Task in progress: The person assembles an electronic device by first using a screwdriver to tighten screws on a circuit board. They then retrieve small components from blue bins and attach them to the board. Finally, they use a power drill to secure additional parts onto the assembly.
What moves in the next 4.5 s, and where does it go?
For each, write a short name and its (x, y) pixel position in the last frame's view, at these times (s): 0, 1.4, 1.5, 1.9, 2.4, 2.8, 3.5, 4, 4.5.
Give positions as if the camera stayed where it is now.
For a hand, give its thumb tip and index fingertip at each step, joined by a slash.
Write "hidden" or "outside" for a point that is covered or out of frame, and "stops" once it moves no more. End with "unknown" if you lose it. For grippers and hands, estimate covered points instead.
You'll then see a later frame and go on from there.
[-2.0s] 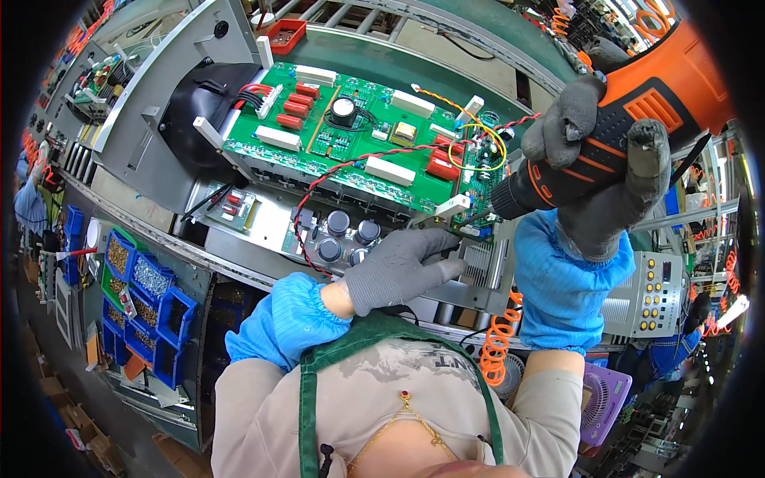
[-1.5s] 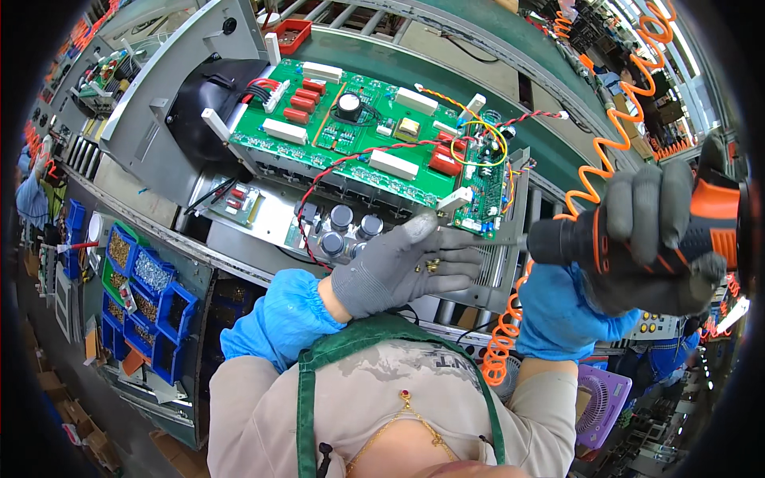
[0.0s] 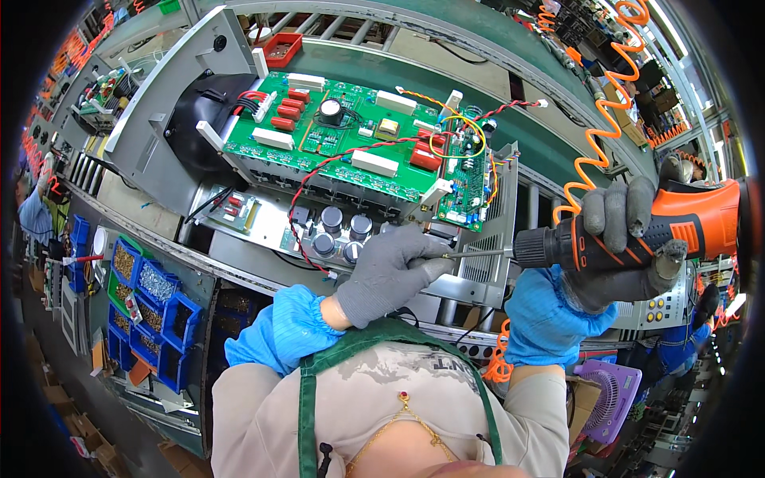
orange and black electric screwdriver: (639, 233) (624, 62) (622, 63) (591, 29) (553, 7) (573, 16) (601, 184) (629, 200) (634, 206)
left hand: (440, 266)/(445, 252) (418, 233)/(427, 242) (419, 232)/(432, 242) (417, 235)/(425, 240) (417, 234)/(426, 241) (420, 233)/(433, 245) (418, 238)/(456, 229) (417, 251)/(447, 224) (435, 266)/(439, 246)
right hand: (681, 260)/(661, 144) (587, 54)/(591, 38) (579, 55)/(582, 42) (562, 32)/outside outside/(524, 4) (541, 11)/(535, 11) (655, 233)/(607, 96) (670, 226)/(633, 110) (671, 226)/(641, 124)

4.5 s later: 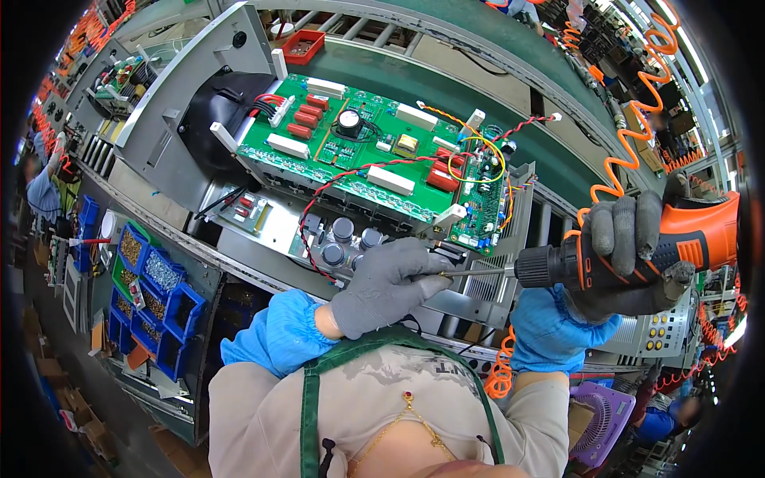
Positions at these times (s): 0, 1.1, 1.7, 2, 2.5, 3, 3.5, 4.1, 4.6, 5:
orange and black electric screwdriver: (646, 249) (648, 241) (618, 62) (617, 56) (612, 55) (612, 53) (557, 8) (593, 33) (655, 199) (621, 288)
left hand: (442, 287)/(448, 267) (438, 265)/(447, 235) (435, 239)/(439, 212) (433, 237)/(435, 214) (433, 238)/(434, 216) (431, 238)/(432, 216) (434, 238)/(433, 216) (432, 234)/(430, 211) (376, 233)/(431, 231) (432, 323)/(455, 263)
right hand: (679, 273)/(662, 164) (691, 286)/(682, 156) (605, 46)/(601, 22) (581, 42)/(587, 19) (579, 41)/(584, 21) (575, 40)/(584, 23) (517, 2)/(522, 1) (554, 18)/(557, 11) (722, 210)/(694, 132) (655, 321)/(651, 199)

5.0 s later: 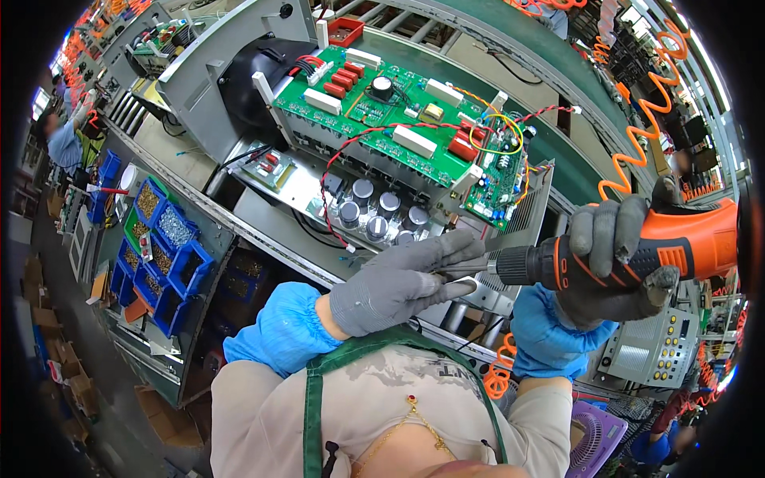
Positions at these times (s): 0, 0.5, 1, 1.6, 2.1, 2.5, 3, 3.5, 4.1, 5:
orange and black electric screwdriver: (633, 253) (569, 268) (537, 303) (555, 319) (560, 322) (563, 323) (564, 311) (565, 283) (563, 267) (556, 261)
left hand: (440, 286)/(469, 236) (364, 275)/(413, 238) (343, 245)/(373, 264) (380, 292)/(379, 280) (385, 297)/(387, 278) (381, 267)/(394, 220) (374, 244)/(384, 221) stops
right hand: (669, 289)/(659, 168) (619, 311)/(620, 181) (587, 349)/(558, 292) (600, 352)/(620, 254) (595, 365)/(611, 261) (584, 361)/(583, 282) (581, 333)/(609, 258) (565, 287)/(598, 236) (549, 264)/(589, 215) (545, 244)/(586, 212)

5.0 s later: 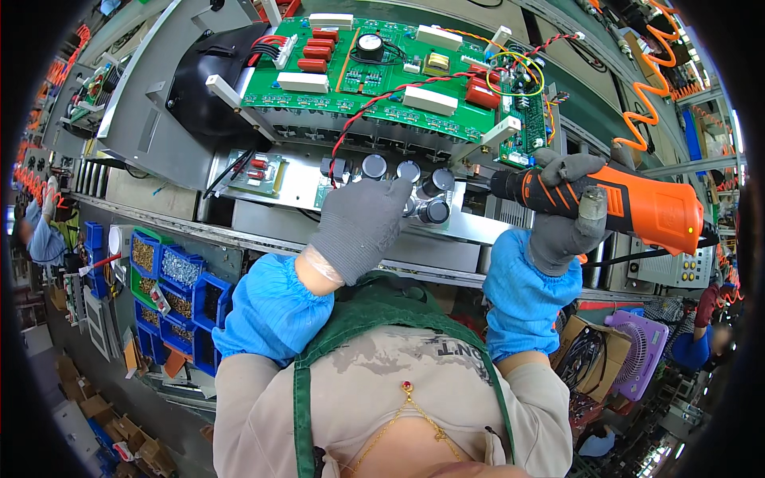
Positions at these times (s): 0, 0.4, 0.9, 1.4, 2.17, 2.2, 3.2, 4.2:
orange and black electric screwdriver: (604, 203) (600, 197) (596, 169) (588, 167) (610, 265) (611, 266) (619, 268) (598, 240)
right hand: (593, 189)/(621, 147) (584, 184)/(610, 140) (534, 153)/(570, 110) (502, 157)/(547, 113) (649, 312)/(651, 187) (644, 309)/(642, 187) (657, 305)/(652, 208) (583, 266)/(593, 177)

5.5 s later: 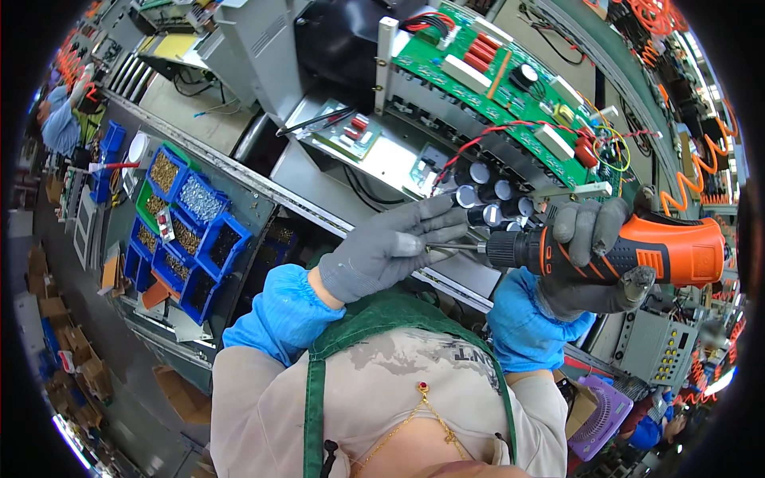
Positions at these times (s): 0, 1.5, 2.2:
orange and black electric screwdriver: (616, 251) (556, 196) (512, 163)
left hand: (421, 237)/(451, 202) (405, 204)/(405, 188) (412, 201)/(404, 192)
right hand: (646, 291)/(647, 178) (571, 235)/(567, 134) (484, 206)/(515, 93)

